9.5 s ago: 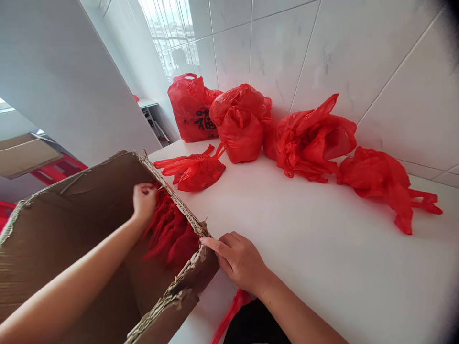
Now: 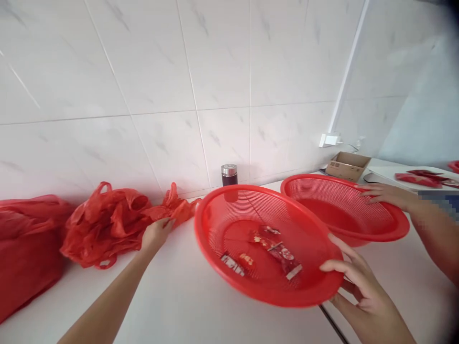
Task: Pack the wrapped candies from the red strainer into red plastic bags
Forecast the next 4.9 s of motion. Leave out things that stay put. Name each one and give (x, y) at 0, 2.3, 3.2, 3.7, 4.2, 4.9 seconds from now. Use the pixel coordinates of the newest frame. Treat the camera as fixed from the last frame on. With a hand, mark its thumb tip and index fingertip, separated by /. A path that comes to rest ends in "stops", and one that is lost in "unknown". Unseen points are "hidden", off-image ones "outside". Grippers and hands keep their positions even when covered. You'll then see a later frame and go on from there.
thin red plastic bag: (171, 211) (197, 282) (230, 297) (251, 306) (235, 318) (226, 303)
red plastic strainer: (265, 246) (275, 217) stops
small white and orange wrapped candies: (237, 263) (237, 263) (237, 263) (240, 219) (228, 280) (227, 278)
bunch of red candy packets: (278, 250) (278, 250) (278, 250) (278, 250) (278, 250) (274, 235)
left hand: (172, 212)/(172, 209) (189, 285)/(195, 275) unknown
right hand: (325, 284)/(321, 271) (214, 309)/(219, 274) unknown

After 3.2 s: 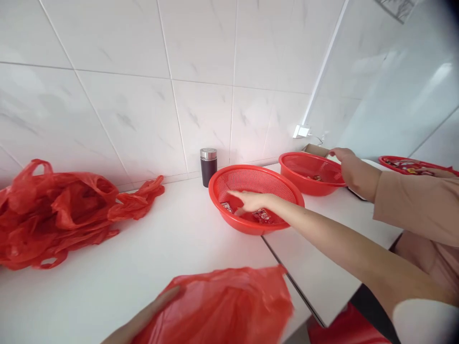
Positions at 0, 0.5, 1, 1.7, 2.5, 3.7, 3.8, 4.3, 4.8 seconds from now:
thin red plastic bag: (210, 274) (231, 280) (217, 294) (207, 282) (215, 290) (194, 292) (196, 292) (162, 309) (160, 332)
small white and orange wrapped candies: (228, 206) (221, 201) (207, 259) (207, 258) (207, 258) hidden hidden hidden hidden
bunch of red candy packets: (261, 215) (261, 215) (261, 215) (252, 215) (210, 221) (184, 298) stops

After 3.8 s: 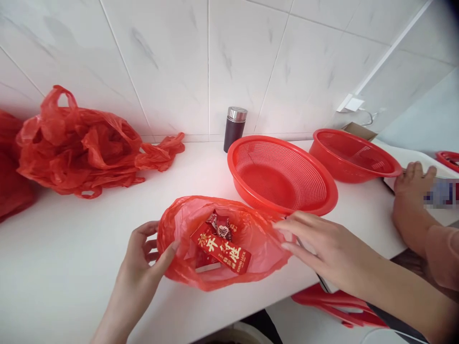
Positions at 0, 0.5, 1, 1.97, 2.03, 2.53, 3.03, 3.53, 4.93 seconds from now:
thin red plastic bag: (222, 244) (200, 253) (206, 274) (160, 238) (158, 247) (153, 280) (183, 222) (163, 247) (183, 210)
left hand: (178, 239)/(163, 224) (138, 245)/(137, 237) (116, 236)/(121, 245) unknown
right hand: (287, 241)/(272, 230) (279, 234)/(267, 227) (294, 219)/(288, 222) (222, 54)/(207, 26) (186, 65)/(164, 36) (176, 164)/(161, 147) (181, 152)/(163, 140) (180, 183)/(167, 134) (207, 166)/(198, 164)

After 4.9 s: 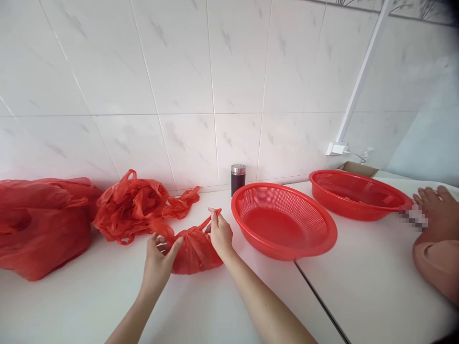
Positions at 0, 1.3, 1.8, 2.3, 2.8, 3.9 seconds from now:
thin red plastic bag: (195, 251) (197, 254) (194, 247) (197, 241) (199, 245) (190, 248)
left hand: (182, 239)/(171, 231) (185, 239)/(173, 258) (186, 228)/(180, 242) (187, 227)/(183, 236) (189, 222)/(189, 232) (170, 227)/(172, 240)
right hand: (215, 212)/(209, 210) (205, 226)/(207, 231) (209, 225)/(210, 226) (197, 225)/(204, 223) (199, 233)/(202, 229) (217, 206)/(213, 219)

